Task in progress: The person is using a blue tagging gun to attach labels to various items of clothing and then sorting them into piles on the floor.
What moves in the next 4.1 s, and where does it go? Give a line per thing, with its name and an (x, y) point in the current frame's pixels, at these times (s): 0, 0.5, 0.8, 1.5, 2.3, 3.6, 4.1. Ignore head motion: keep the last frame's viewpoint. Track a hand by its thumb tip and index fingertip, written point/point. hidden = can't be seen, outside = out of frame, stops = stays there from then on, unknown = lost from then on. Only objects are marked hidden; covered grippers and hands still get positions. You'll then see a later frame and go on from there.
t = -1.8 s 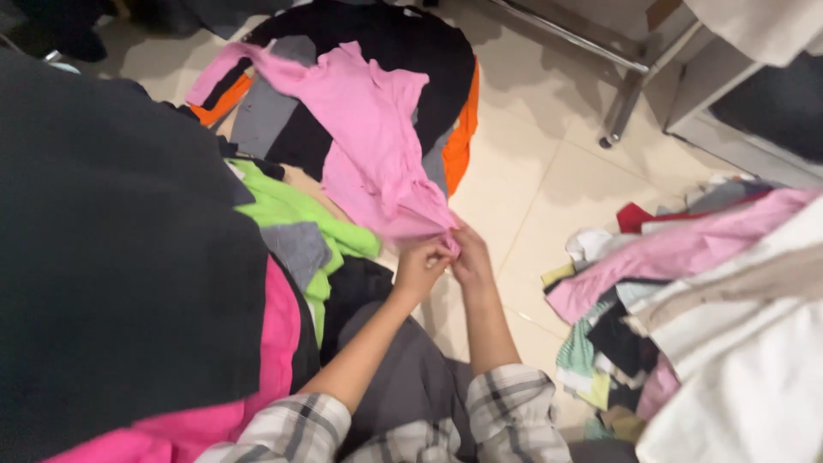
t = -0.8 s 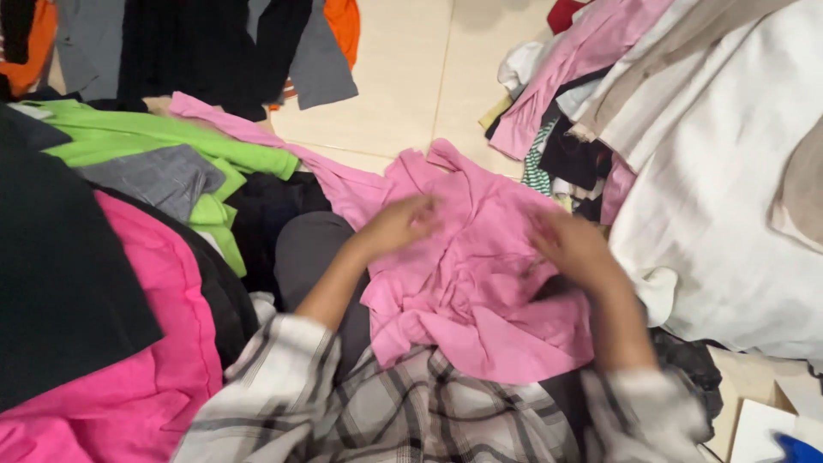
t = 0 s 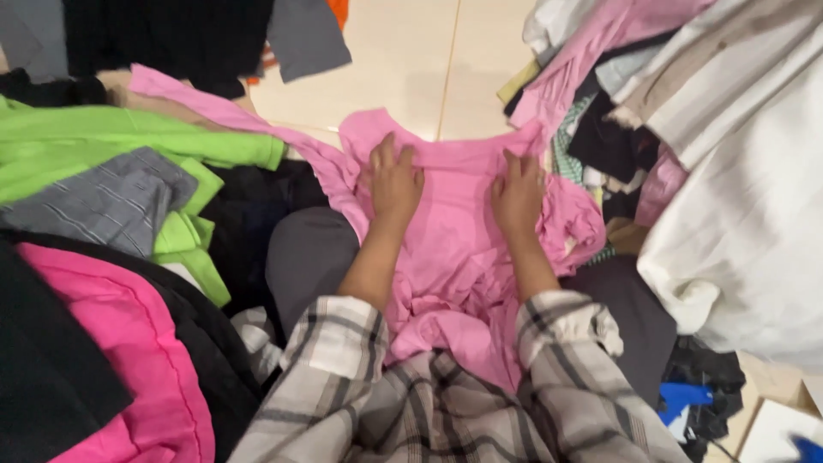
pink long-sleeved shirt: (457, 238) (451, 247) (461, 257) stops
blue tagging gun: (683, 399) (683, 399) (683, 399) outside outside outside (568, 262)
black and white striped tag: hidden hidden hidden hidden outside (755, 354) (476, 217)
left hand: (420, 175)/(412, 151) (433, 186)/(432, 153) (489, 177)/(486, 134) outside/(713, 457) outside/(657, 442) (754, 351)/(763, 312) (460, 230)/(450, 219)
right hand: (496, 181)/(502, 152) (469, 190)/(474, 157) (507, 173)/(519, 131) outside outside outside/(800, 440) (568, 302)/(546, 263)

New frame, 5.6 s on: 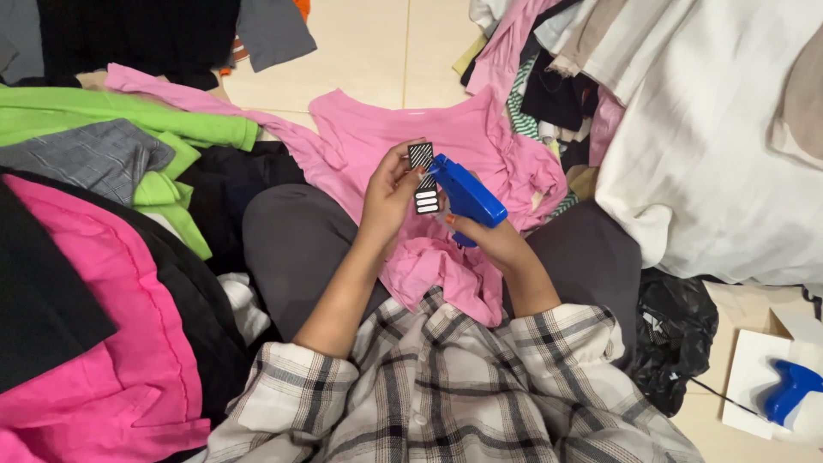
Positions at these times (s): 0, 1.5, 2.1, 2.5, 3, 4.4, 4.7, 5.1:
pink long-sleeved shirt: (444, 186) (432, 166) (418, 191) (405, 186) (404, 177) (405, 185) stops
blue tagging gun: (468, 198) (473, 182) (461, 152) (463, 127) (463, 117) stops
black and white striped tag: (423, 177) (439, 175) (426, 148) (423, 126) (427, 126) (431, 119) stops
left hand: (423, 171)/(422, 137) (416, 105)/(416, 110) (413, 121)/(412, 116) (413, 96)/(425, 88) (416, 91)/(430, 79) (429, 92)/(433, 86) stops
right hand: (443, 218)/(450, 190) (449, 188)/(454, 180) (442, 156)/(440, 149) (461, 126)/(440, 121) (468, 119)/(444, 111) (461, 129)/(448, 122) stops

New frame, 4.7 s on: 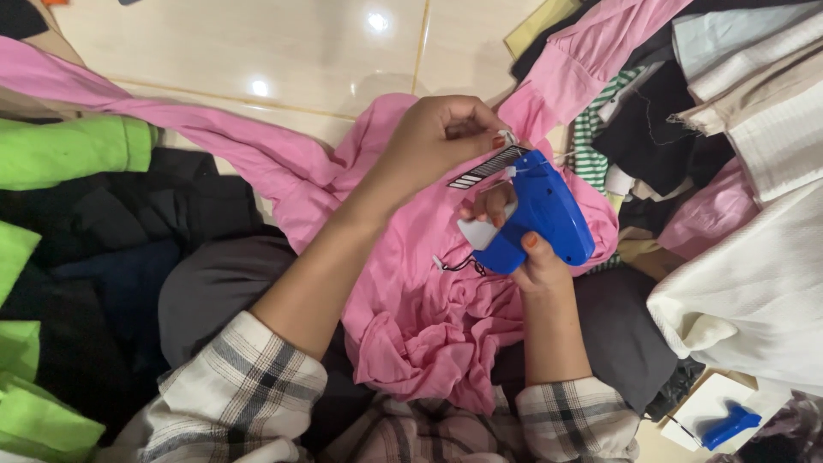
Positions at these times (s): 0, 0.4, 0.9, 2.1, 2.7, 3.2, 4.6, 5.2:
pink long-sleeved shirt: (418, 257) (419, 258) (422, 260) (420, 263) (421, 264) (420, 259) (426, 195) (426, 195)
blue tagging gun: (540, 212) (540, 212) (537, 208) (539, 205) (543, 211) (529, 218) outside (633, 385)
black and white striped tag: (481, 171) (485, 171) (490, 180) hidden (492, 182) (479, 142) (406, 80) (406, 80)
left hand: (501, 147)/(506, 127) (498, 146)/(505, 133) (502, 150)/(506, 142) (511, 166)/(516, 148) (513, 163)/(515, 160) (483, 133)/(477, 128) outside (778, 446)/(777, 441)
right hand: (535, 239)/(508, 191) (531, 238)/(509, 184) (520, 220)/(497, 185) (504, 203)/(516, 181) (522, 198)/(504, 211) (503, 221)/(495, 194) outside (747, 425)/(821, 455)

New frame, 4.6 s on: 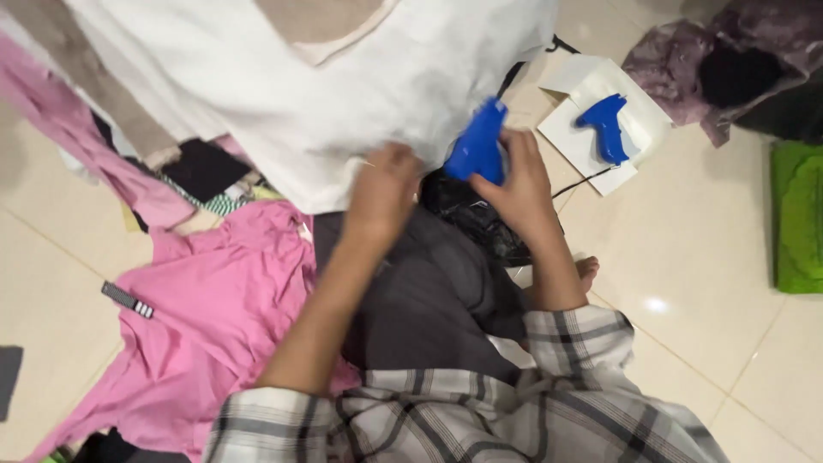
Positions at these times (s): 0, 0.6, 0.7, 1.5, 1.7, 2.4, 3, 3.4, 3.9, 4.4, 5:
pink long-sleeved shirt: (212, 315) (212, 315) (212, 315) (239, 331) (181, 339) (268, 173) outside outside outside (257, 9) (257, 9)
blue tagging gun: (477, 144) (472, 201) stops
black and white striped tag: (127, 300) (127, 300) (127, 300) (127, 300) (143, 268) (253, 44) hidden hidden hidden hidden hidden
left hand: (408, 177)/(412, 169) (379, 181)/(380, 178) (295, 173)/(298, 169) (119, 369)/(117, 372) outside outside unknown
right hand: (464, 182)/(489, 140) (420, 169)/(446, 127) (333, 162)/(339, 110) (203, 263)/(207, 247) (181, 196)/(179, 179) (394, 64)/(408, 38) outside outside outside outside (89, 395)/(58, 386)

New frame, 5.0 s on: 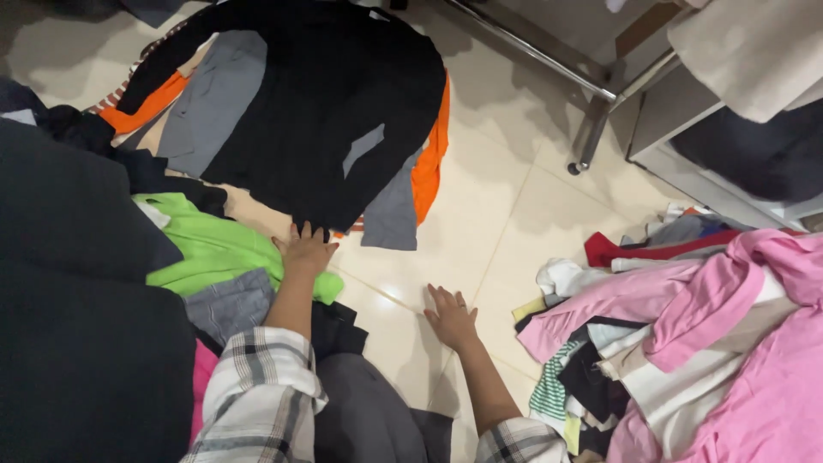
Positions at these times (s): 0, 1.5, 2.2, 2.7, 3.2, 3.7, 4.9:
black long-sleeved shirt: (321, 109) (337, 106) (353, 103) (314, 176) (375, 183) (372, 182) (495, 328)
left hand: (334, 240)/(321, 228) (369, 214)/(366, 190) (390, 206)/(396, 203) (433, 367)/(437, 367) (382, 243)/(377, 223) (357, 250)/(355, 219) (407, 306)/(407, 298)
right hand: (426, 309)/(428, 286) (422, 317)/(410, 313) (473, 351)/(454, 345) (475, 361)/(473, 342) (606, 412)/(613, 407) (485, 300)/(499, 295) (638, 433)/(642, 428)

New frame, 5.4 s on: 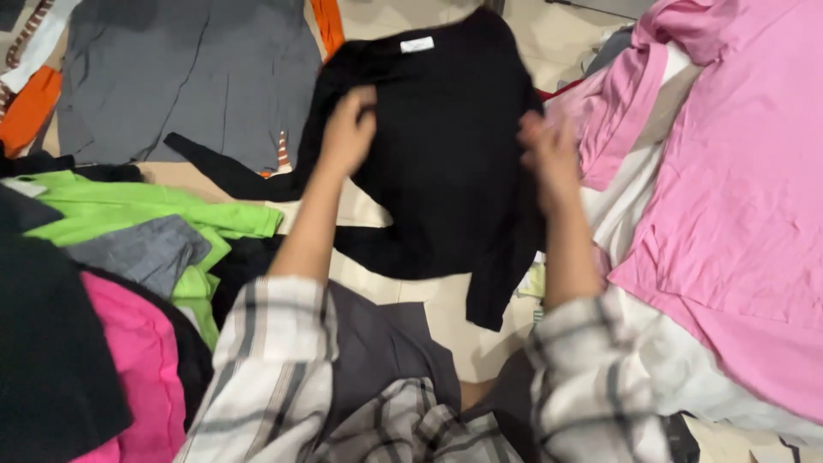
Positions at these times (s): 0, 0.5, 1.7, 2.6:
black long-sleeved shirt: (437, 148) (428, 184) (419, 355) (431, 356)
left hand: (369, 125)/(369, 103) (366, 262)/(363, 258) (393, 332)/(377, 313) (413, 279)/(396, 247)
right hand: (529, 136)/(552, 111) (466, 284)/(467, 269) (480, 357)/(484, 342) (477, 292)/(482, 265)

